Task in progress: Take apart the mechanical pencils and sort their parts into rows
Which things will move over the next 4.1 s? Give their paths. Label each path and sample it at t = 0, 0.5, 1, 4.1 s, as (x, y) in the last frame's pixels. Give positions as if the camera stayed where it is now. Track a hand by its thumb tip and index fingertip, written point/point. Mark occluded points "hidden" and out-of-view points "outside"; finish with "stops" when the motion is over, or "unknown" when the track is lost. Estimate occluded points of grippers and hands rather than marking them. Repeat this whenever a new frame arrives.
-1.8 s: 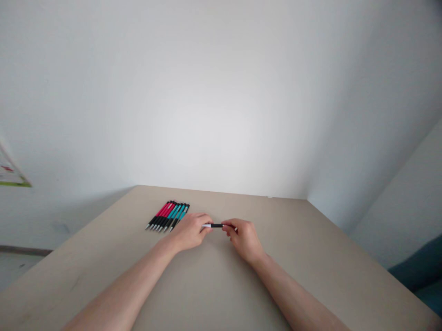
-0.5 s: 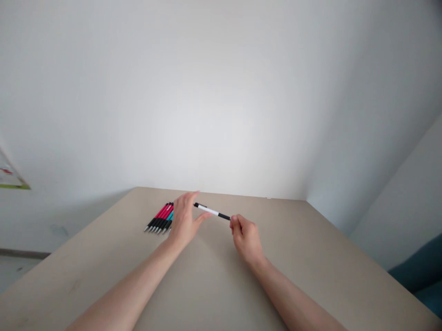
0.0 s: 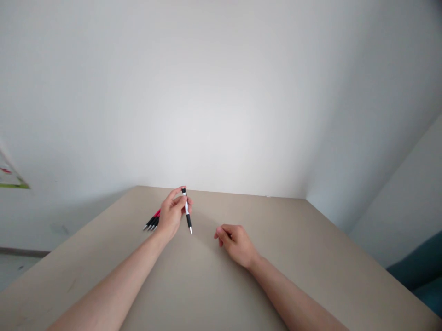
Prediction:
white mechanical pencil with black grip: (187, 211) (182, 212) (153, 201) (154, 215)
left hand: (190, 198)/(187, 189) (185, 199)/(181, 190) (156, 203)/(158, 200) outside

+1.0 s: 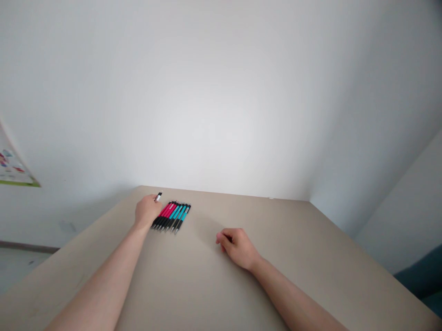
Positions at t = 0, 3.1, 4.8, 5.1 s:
white mechanical pencil with black grip: (156, 200) (157, 215) stops
left hand: (159, 203)/(161, 199) outside outside outside

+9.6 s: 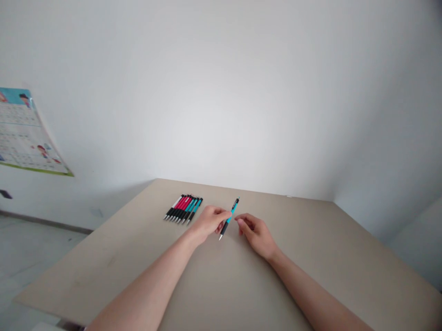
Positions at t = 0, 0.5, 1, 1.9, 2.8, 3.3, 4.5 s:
teal mechanical pencil with black grip: (229, 218) (235, 220) (230, 213) (226, 215) (225, 210) (225, 216) (219, 223)
left hand: (231, 213)/(228, 223) (233, 212)/(238, 213) (227, 204)/(228, 204) (223, 199)/(225, 201) (225, 202)/(225, 205) (230, 215)/(237, 215) (233, 226)/(232, 229)
right hand: (238, 220)/(235, 223) (249, 213)/(249, 217) (235, 224)/(231, 227) (232, 228)/(230, 239) (232, 227)/(231, 240) (242, 217)/(240, 232) (238, 222)/(240, 236)

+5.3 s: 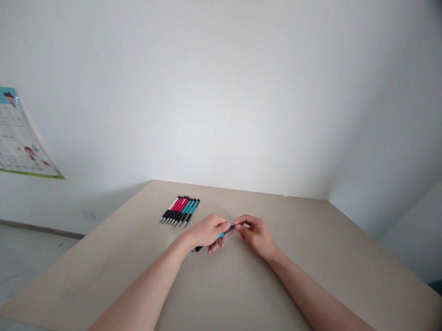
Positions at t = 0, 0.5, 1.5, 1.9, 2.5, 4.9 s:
teal mechanical pencil with black grip: (216, 239) (214, 238) (222, 224) (222, 223) (223, 222) (234, 210)
left hand: (232, 224)/(230, 237) (232, 220)/(231, 230) (231, 231)/(235, 229) (230, 227)/(236, 226) (230, 226)/(229, 227) unknown
right hand: (236, 225)/(234, 225) (250, 225)/(244, 225) (237, 222)/(241, 234) (236, 221)/(238, 235) (236, 222)/(239, 237) (249, 213)/(246, 224)

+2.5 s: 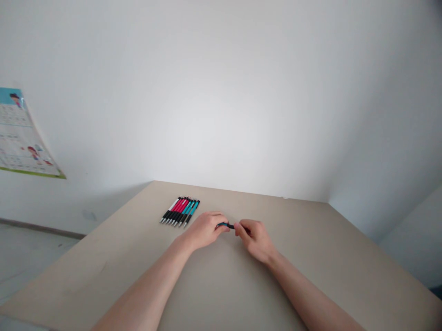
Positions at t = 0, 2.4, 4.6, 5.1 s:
teal mechanical pencil with black grip: (222, 223) (233, 212) stops
right hand: (235, 224)/(238, 239) (248, 215)/(245, 226) stops

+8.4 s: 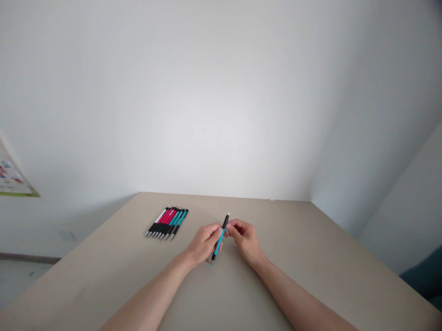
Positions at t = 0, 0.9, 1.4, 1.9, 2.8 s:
teal mechanical pencil with black grip: (220, 238) (217, 229) stops
left hand: (223, 228)/(221, 243) (219, 229)/(220, 230) (220, 232)/(224, 235) stops

